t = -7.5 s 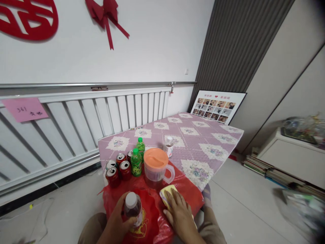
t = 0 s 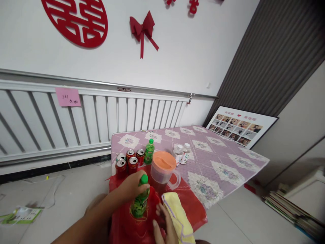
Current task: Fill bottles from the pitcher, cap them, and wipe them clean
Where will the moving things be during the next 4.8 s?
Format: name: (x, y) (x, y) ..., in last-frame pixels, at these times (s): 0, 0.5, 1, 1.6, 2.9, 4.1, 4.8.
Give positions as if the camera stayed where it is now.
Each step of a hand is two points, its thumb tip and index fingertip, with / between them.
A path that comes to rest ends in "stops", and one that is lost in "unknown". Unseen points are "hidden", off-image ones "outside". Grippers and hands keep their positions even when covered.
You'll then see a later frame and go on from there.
green plastic bottle: (141, 199) (142, 201) (141, 198) (140, 199) (139, 198) (138, 205) (138, 204)
green bottle cap: (144, 179) (145, 185) (142, 190) (141, 190) (141, 189) hidden hidden
left hand: (147, 185)/(144, 183) (146, 201)/(147, 186) (146, 199)/(145, 186) (145, 198)/(145, 190) (143, 201)/(144, 189) (142, 204)/(138, 187) (142, 203)/(138, 187)
right hand: (157, 219)/(158, 204) (147, 189)/(147, 181) (139, 189)/(138, 181) (137, 191)/(146, 177) (138, 195)/(144, 180) (184, 197)/(185, 201) (182, 199)/(183, 203)

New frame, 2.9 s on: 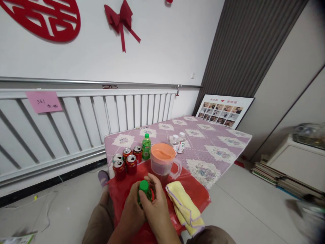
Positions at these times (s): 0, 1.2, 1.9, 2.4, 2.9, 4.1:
green plastic bottle: (144, 195) (144, 202) (143, 201) (144, 200) (145, 198) (147, 194)
green bottle cap: (144, 185) hidden hidden (189, 192) hidden hidden
left hand: (149, 196)/(148, 185) (148, 200)/(141, 184) (147, 200)/(141, 184) (148, 200)/(142, 184) (148, 201)/(144, 184) (151, 201)/(146, 181)
right hand: (143, 192)/(147, 175) (188, 183)/(189, 187) (186, 186)/(187, 190) (184, 167)/(181, 166) (176, 160)/(175, 169) unknown

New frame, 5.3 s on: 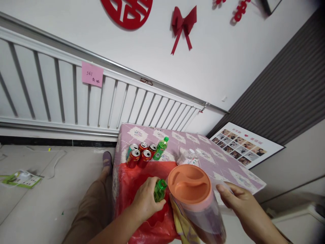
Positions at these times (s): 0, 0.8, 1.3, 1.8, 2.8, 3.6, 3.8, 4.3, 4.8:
right hand: (213, 183)/(217, 197) (210, 183)/(212, 192) (208, 182)/(215, 194) (209, 180)/(217, 193) (209, 180)/(215, 191) (207, 178)/(216, 190) (209, 178)/(215, 190) stops

